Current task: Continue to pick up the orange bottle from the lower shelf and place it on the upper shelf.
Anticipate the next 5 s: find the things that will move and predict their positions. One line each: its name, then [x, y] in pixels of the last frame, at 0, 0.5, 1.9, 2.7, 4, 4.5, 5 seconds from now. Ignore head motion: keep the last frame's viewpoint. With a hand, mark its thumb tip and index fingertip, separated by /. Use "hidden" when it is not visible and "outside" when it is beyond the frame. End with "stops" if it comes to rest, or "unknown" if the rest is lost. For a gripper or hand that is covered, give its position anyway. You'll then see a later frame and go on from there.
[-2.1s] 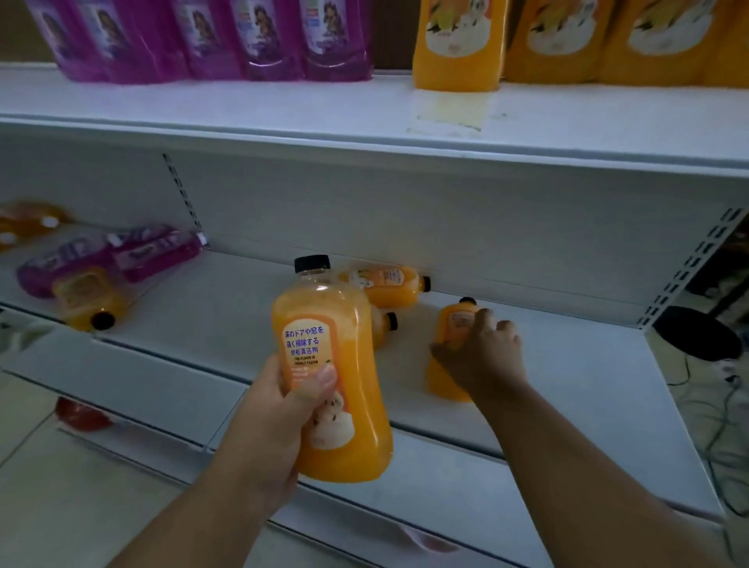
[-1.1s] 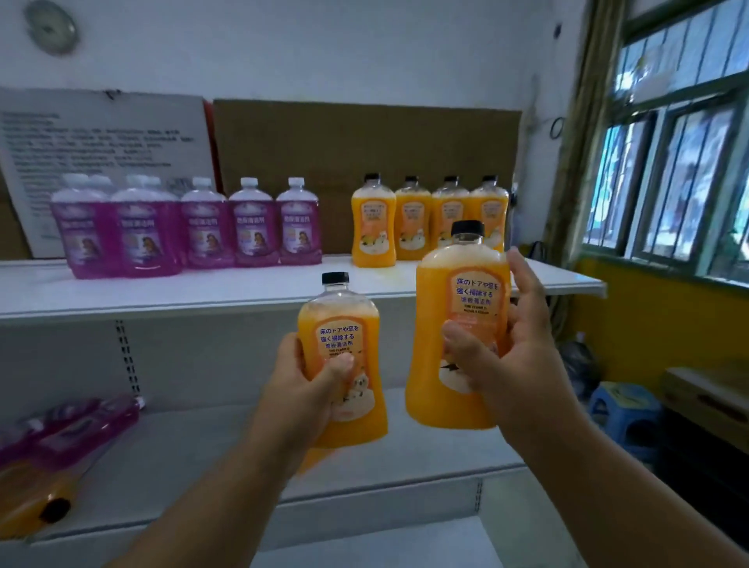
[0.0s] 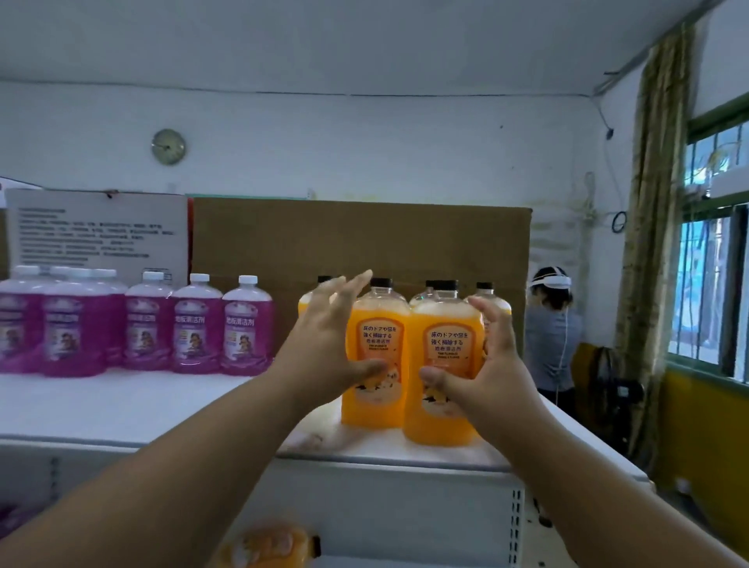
orange bottle with black cap: [377, 357] [383, 347] [380, 339] stops
orange bottle with black cap: [444, 367] [446, 361] [435, 343] [427, 341] stops
orange bottle with black cap: [269, 548] [269, 548] [269, 548] [269, 548] [269, 548] [273, 560] outside
left hand: [388, 365]/[365, 272] [398, 358]/[398, 284] [427, 419]/[413, 405] [411, 430]/[400, 415] outside outside outside
right hand: [417, 374]/[465, 299] [424, 372]/[454, 291] [422, 359]/[444, 289] [387, 344]/[414, 285] [222, 551]/[248, 510] outside/[239, 545] outside/[267, 555]

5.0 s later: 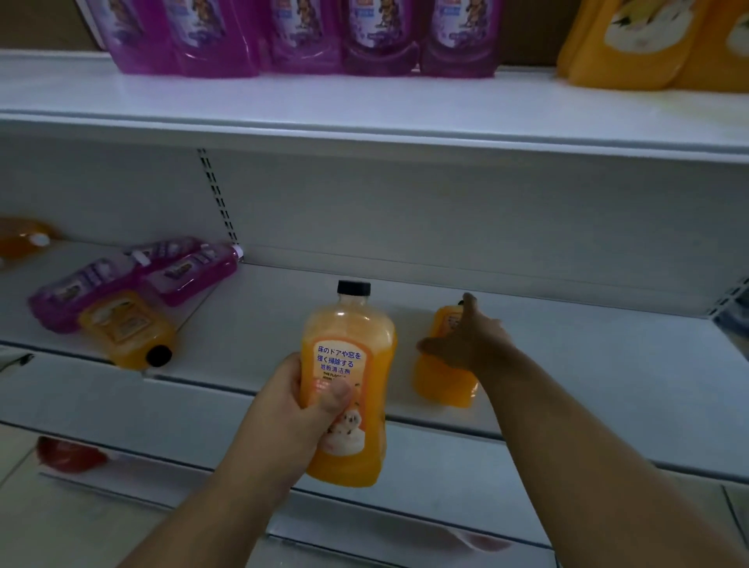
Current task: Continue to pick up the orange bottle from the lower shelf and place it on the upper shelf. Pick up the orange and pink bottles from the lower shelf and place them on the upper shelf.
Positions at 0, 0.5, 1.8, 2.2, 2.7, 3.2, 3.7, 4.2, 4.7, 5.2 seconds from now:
orange bottle with black cap: [346, 389] [279, 450] outside outside outside outside outside stops
orange bottle with black cap: [448, 357] [438, 404] outside outside outside outside outside [674, 3] outside outside
left hand: [343, 381]/[339, 363] [239, 481]/[263, 411] outside outside outside outside outside [681, 104]/[582, 87] [672, 107]/[589, 95] [672, 80]/[617, 57]
right hand: [416, 342]/[466, 292] [395, 422]/[451, 357] unknown

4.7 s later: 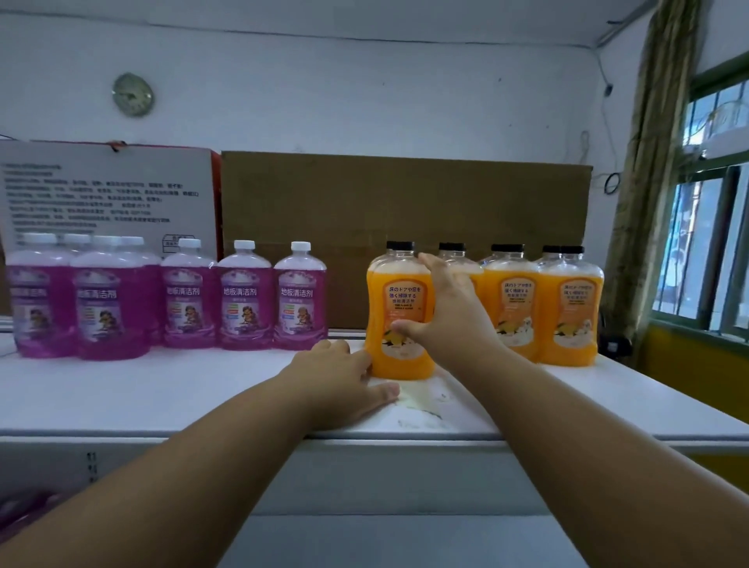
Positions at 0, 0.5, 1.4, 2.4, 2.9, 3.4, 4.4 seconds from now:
left hand: [398, 386]/[372, 367] [382, 380]/[363, 360] outside outside outside outside outside
right hand: [390, 318]/[420, 250] [387, 321]/[429, 249] outside outside outside outside unknown

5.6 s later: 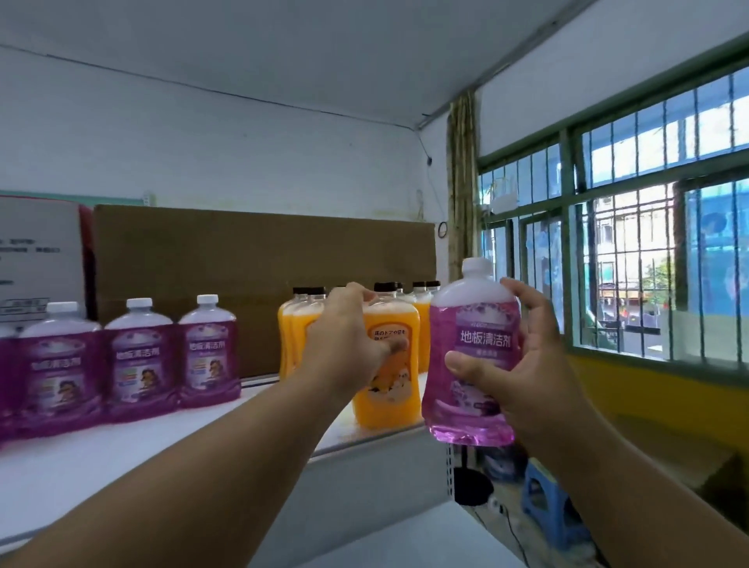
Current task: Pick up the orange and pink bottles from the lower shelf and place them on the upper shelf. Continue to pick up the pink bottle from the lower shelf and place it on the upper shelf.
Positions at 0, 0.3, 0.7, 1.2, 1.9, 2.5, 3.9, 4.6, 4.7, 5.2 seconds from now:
orange bottle with black cap: [386, 361] [390, 355] [373, 348] [372, 344] [379, 342] stops
pink bottle with white cap: [473, 357] [484, 330] [474, 329] [463, 336] [163, 356] [33, 391] [39, 380] stops
left hand: [406, 335]/[378, 295] [413, 359]/[402, 285] [397, 348]/[384, 286] [394, 347]/[383, 286] [140, 438]/[140, 380] outside outside outside outside outside
right hand: [448, 369]/[497, 284] [459, 340]/[487, 276] [453, 338]/[471, 279] [440, 347]/[462, 290] [128, 357]/[186, 285] [16, 428]/[55, 315] outside outside outside outside

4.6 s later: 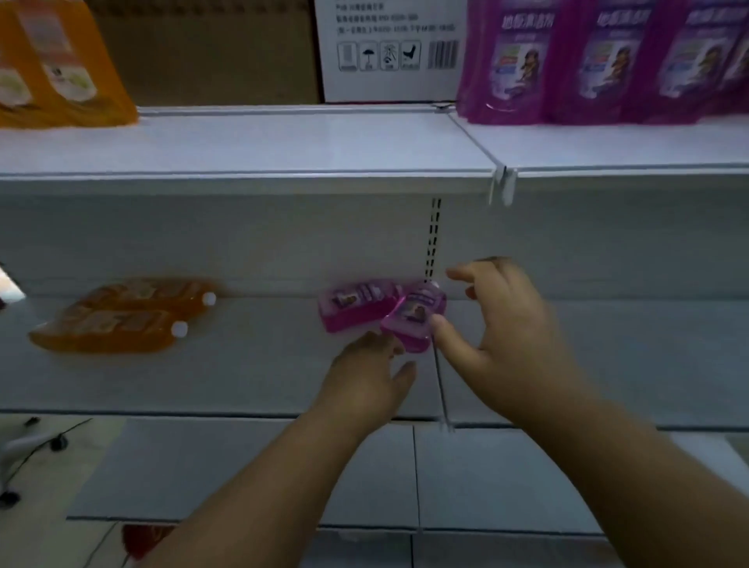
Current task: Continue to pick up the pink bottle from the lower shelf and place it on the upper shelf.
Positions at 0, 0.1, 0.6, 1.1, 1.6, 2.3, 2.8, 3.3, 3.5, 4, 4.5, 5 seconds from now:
pink bottle with white cap: [414, 314] [414, 314] [425, 319] [290, 304] [190, 352] [266, 419] outside outside outside outside outside outside
pink bottle with white cap: [359, 303] [359, 303] [359, 303] [358, 303] [341, 345] [425, 373] hidden hidden outside outside outside outside
left hand: [413, 360]/[401, 350] [421, 353]/[409, 347] [435, 337]/[403, 325] [302, 345]/[291, 324] [220, 368]/[235, 342] [285, 419]/[293, 371] outside outside outside outside outside outside
right hand: [430, 321]/[444, 275] [434, 315]/[449, 272] [448, 309]/[453, 280] [346, 308]/[354, 281] [317, 348]/[349, 330] [376, 401]/[463, 333] unknown

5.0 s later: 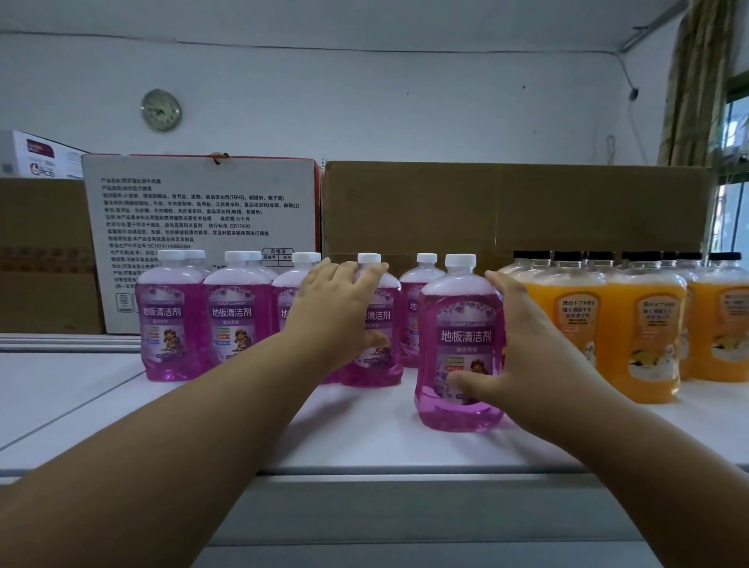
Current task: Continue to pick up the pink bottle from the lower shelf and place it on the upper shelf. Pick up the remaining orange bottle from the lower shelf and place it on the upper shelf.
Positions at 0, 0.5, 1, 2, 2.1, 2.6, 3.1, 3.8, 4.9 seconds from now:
pink bottle with white cap: [460, 348] [443, 326] [434, 322] hidden hidden hidden hidden hidden hidden
left hand: [392, 335]/[380, 255] [420, 408]/[396, 375] [421, 420]/[395, 401] outside unknown
right hand: [439, 381]/[476, 271] [433, 348]/[459, 269] [423, 342]/[458, 264] unknown

